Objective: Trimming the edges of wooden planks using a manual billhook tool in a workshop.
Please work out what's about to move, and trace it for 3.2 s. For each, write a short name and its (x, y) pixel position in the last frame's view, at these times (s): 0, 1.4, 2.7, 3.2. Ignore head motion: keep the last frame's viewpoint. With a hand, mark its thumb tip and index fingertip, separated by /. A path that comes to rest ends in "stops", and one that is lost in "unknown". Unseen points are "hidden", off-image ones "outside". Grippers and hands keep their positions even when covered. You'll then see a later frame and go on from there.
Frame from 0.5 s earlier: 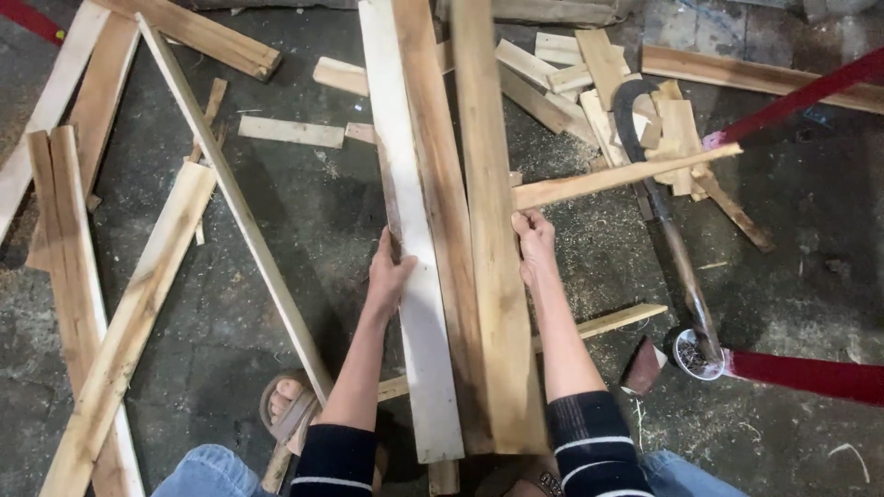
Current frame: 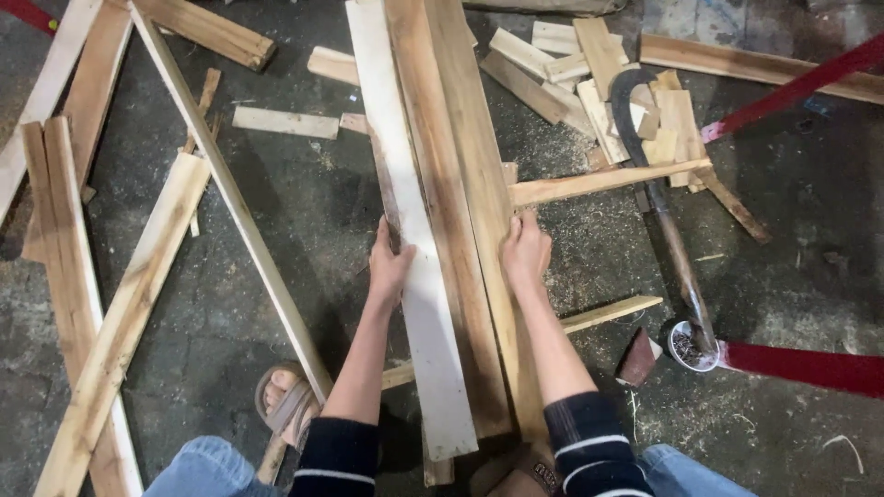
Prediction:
long tan wooden plank: (489, 210) (492, 208) (497, 213) (500, 224)
right hand: (513, 220)/(511, 227) (496, 264)/(524, 234) (501, 261)/(525, 234) (503, 277)/(529, 249)

